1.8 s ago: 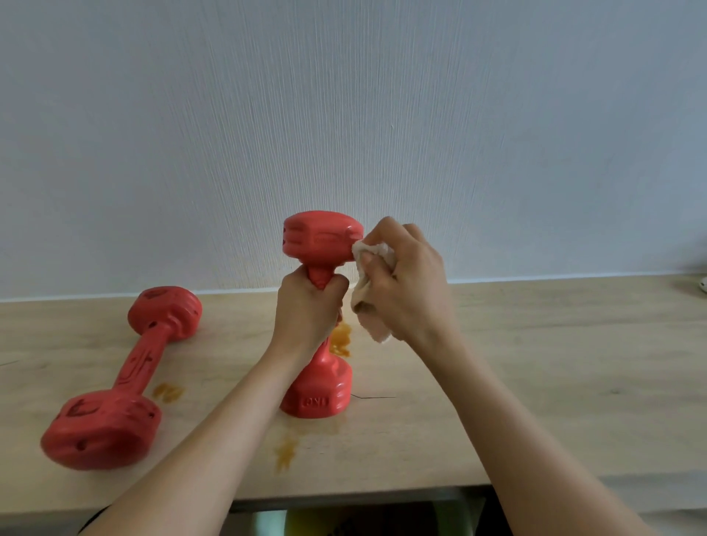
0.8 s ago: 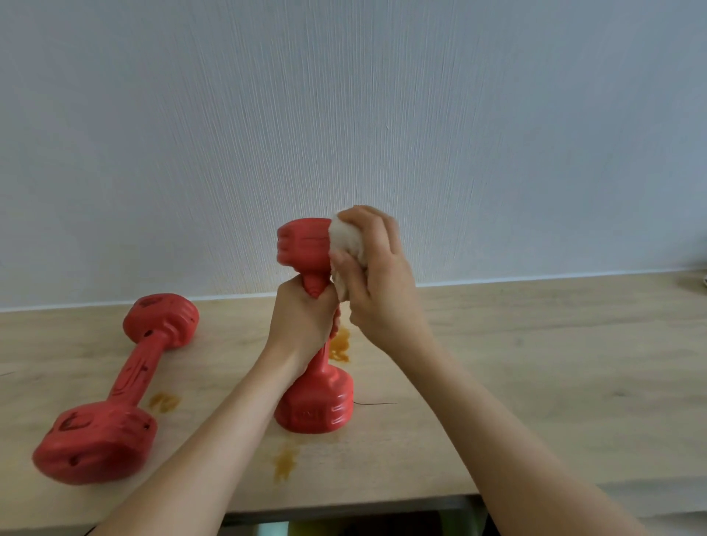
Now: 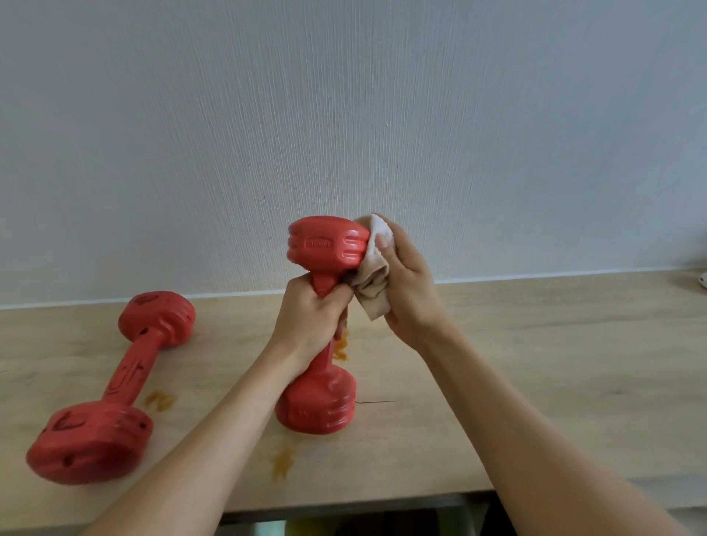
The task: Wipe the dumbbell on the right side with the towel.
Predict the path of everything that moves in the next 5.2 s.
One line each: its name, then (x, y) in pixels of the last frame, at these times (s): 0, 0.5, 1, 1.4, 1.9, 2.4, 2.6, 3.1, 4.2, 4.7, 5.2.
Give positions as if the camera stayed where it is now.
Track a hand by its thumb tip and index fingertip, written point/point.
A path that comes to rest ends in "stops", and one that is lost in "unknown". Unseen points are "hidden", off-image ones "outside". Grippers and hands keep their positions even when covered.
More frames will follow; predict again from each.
beige towel: (372, 267) (385, 269) (384, 287) (382, 286) (370, 289) (370, 286) (371, 288) (381, 265) (356, 263) (363, 269) (376, 278)
left hand: (347, 289)/(342, 314) (344, 275)/(342, 283) (337, 278)/(337, 295) (338, 278)/(336, 298) (335, 276)/(331, 290) (335, 279)/(336, 297) (345, 280)/(343, 301) (351, 285)/(350, 308) (343, 274)/(336, 298) (338, 282)/(336, 299) (339, 285)/(339, 303)
right hand: (374, 234)/(361, 227) (378, 239)/(378, 231) (387, 242)/(374, 247) (387, 241)/(375, 250) (370, 245)/(364, 251) (377, 241)/(371, 247) (377, 244)/(375, 248) (395, 221)/(374, 229) (357, 243)/(361, 241) (359, 252)/(363, 238) (382, 265)/(372, 242)

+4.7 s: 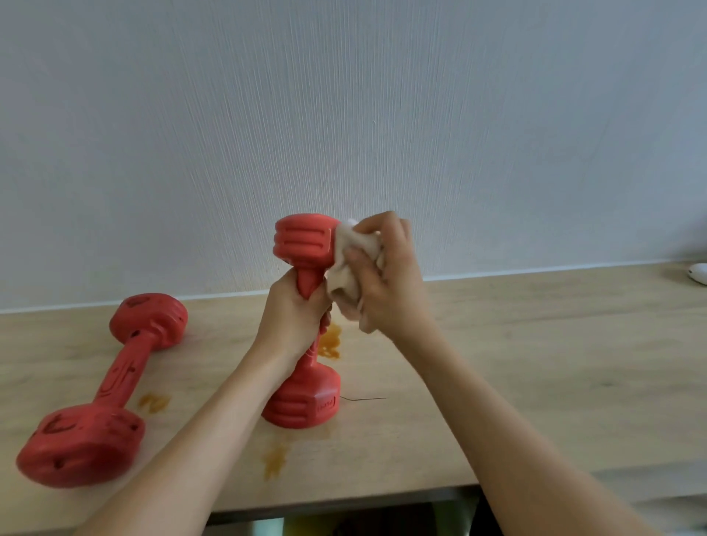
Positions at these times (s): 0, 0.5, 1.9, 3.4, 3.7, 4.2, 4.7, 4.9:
red dumbbell: (307, 319) (308, 320) (301, 327) (308, 328) (302, 325) (322, 326) (296, 323) (306, 322)
beige towel: (351, 267) (365, 275) (371, 293) (366, 284) (353, 277) (380, 297) (340, 269) (360, 282)
left hand: (328, 281)/(326, 298) (329, 284)/(329, 302) (327, 290)/(323, 310) (337, 296)/(328, 319) (325, 290)/(322, 309) (358, 292)/(351, 286) (316, 278)/(318, 302) (326, 279)/(326, 303)
right hand: (348, 250)/(351, 236) (371, 263)/(360, 240) (362, 246)/(356, 247) (375, 253)/(370, 240) (365, 260)/(356, 243) (382, 246)/(374, 248) (343, 248)/(339, 240) (370, 243)/(364, 241)

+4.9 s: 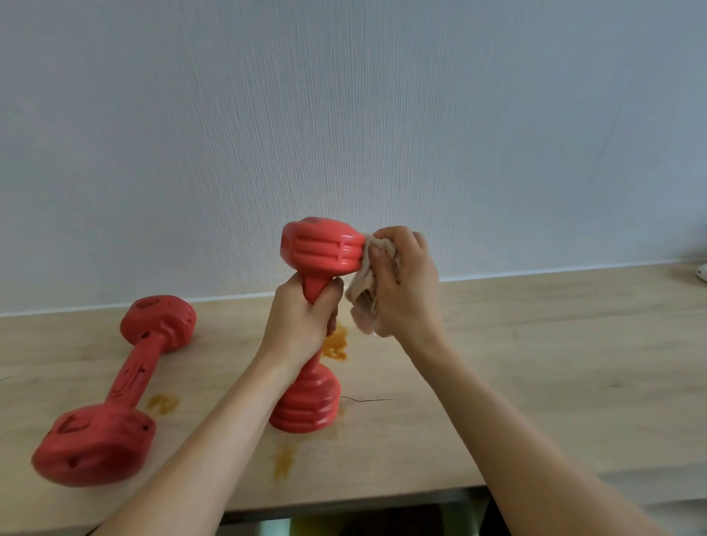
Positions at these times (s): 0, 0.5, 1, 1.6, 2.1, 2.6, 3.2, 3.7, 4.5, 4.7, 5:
red dumbbell: (314, 323) (312, 325) (306, 322) (307, 326) (322, 332) (302, 317) (300, 322) (303, 329) (311, 330) (307, 337) (315, 339)
beige towel: (368, 283) (370, 296) (362, 293) (378, 265) (382, 270) (352, 280) (382, 255) (378, 256) (395, 258) (381, 277) (393, 265)
left hand: (334, 281)/(333, 304) (333, 283)/(332, 304) (326, 278)/(329, 297) (328, 283)/(328, 305) (351, 295)/(345, 319) (320, 277)/(324, 294) (320, 283)/(319, 290) (339, 304)/(321, 323) (353, 306)/(337, 313) (352, 310)/(335, 317) (359, 315)/(345, 318)
right hand: (377, 244)/(371, 242) (375, 247)/(365, 255) (358, 247)/(352, 252) (380, 227)/(389, 217) (378, 222)/(358, 239) (348, 254)/(338, 233) (384, 228)/(387, 213) (358, 216)/(342, 227) (379, 223)/(360, 215) (341, 238)/(326, 239) (337, 225)/(333, 242)

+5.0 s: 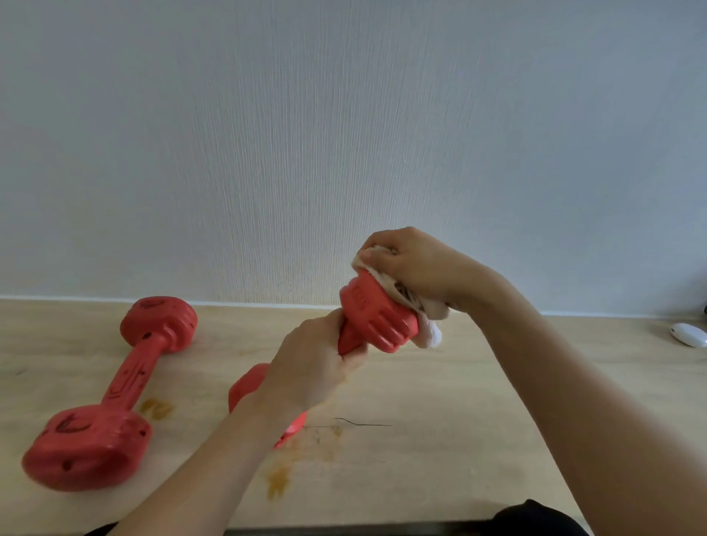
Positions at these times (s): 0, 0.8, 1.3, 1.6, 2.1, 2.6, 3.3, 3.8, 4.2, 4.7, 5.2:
red dumbbell: (324, 359) (319, 353) (322, 347) (309, 335) (303, 336) (324, 357) (322, 351) (327, 355) (333, 351) (333, 353) (341, 353)
beige towel: (409, 296) (381, 283) (412, 308) (387, 316) (323, 272) (340, 274) (334, 270) (367, 294) (368, 290) (360, 290) (388, 294)
left hand: (367, 339)/(356, 342) (356, 328)/(343, 330) (375, 328)/(359, 317) (337, 306)/(332, 309) (333, 307)/(328, 315) (351, 334)/(348, 337) (339, 326)/(338, 331) (350, 336)/(350, 331) (359, 332)/(352, 327) (352, 331)/(353, 335) (373, 337)/(372, 333)
right hand: (360, 253)/(353, 267) (345, 251)/(336, 264) (381, 253)/(371, 276) (386, 255)/(379, 282) (321, 263)/(333, 229) (315, 281)/(348, 240) (307, 280)/(344, 241) (339, 300)/(367, 258) (350, 293)/(364, 252) (342, 291)/(361, 254) (355, 305)/(378, 265)

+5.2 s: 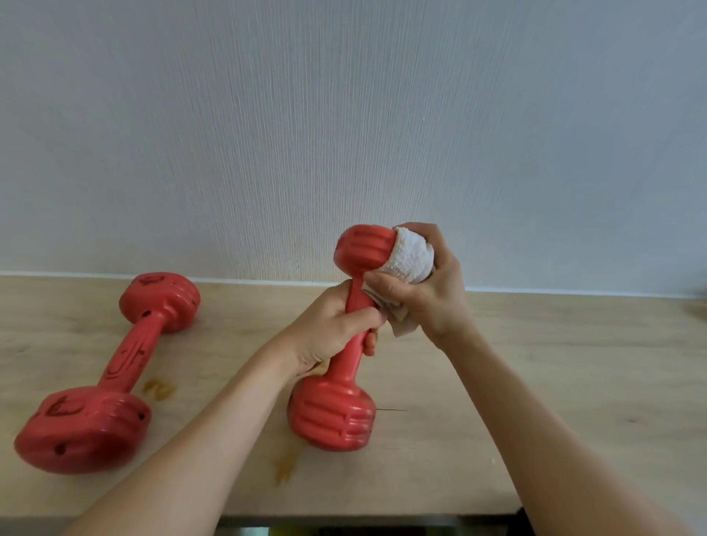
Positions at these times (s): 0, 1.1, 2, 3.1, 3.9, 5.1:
red dumbbell: (351, 334) (356, 330) (347, 323) (338, 328) (297, 292) (314, 316)
beige towel: (403, 270) (409, 271) (400, 258) (407, 268) (374, 369) (437, 446)
left hand: (386, 317)/(385, 313) (385, 332)/(377, 307) (388, 300)/(363, 280) (383, 308)/(362, 301) (299, 235)/(290, 258) (270, 249)/(291, 289)
right hand: (366, 282)/(393, 238) (372, 285)/(402, 238) (351, 279)/(400, 225) (369, 289)/(391, 241) (347, 369)/(362, 288) (541, 457)/(484, 323)

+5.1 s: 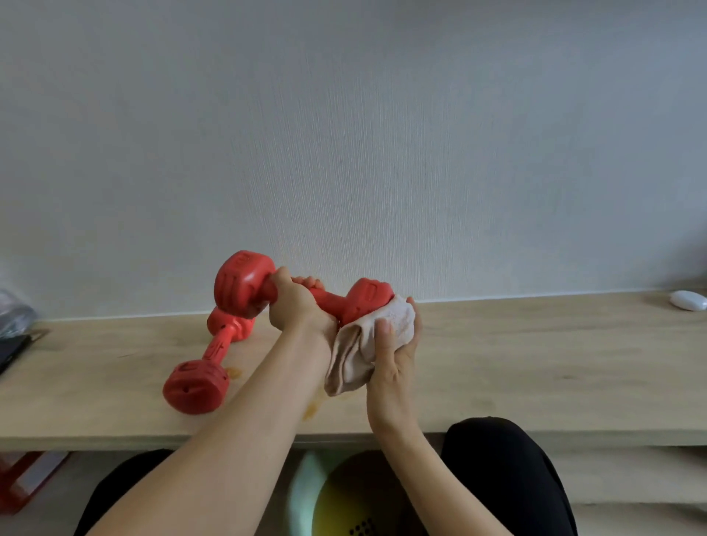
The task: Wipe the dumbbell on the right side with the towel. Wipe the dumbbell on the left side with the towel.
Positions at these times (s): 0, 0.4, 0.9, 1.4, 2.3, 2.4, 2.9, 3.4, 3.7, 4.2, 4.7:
red dumbbell: (314, 298) (322, 299) (302, 302) (361, 303) (522, 330) (524, 329) (525, 321) (529, 317) stops
beige towel: (366, 343) (416, 322) (357, 330) (432, 314) (576, 321) (581, 320) (594, 324) (599, 321) (597, 317) (445, 284) (288, 352)
left hand: (290, 267)/(299, 282) (306, 276)/(306, 286) (295, 286)/(293, 293) (361, 275)/(356, 281) (533, 306)/(527, 311) (535, 308)/(530, 311) (539, 305)/(529, 314) (545, 313)/(538, 315) (540, 306)/(531, 315) (408, 292)/(411, 295) (238, 359)/(200, 341)
right hand: (385, 320)/(403, 293) (409, 307)/(413, 289) (354, 284)/(355, 272) (413, 279)/(409, 296) (572, 291)/(583, 299) (578, 290)/(589, 299) (592, 295)/(602, 302) (596, 289)/(606, 298) (593, 287)/(605, 291) (431, 254)/(441, 235) (265, 324)/(282, 300)

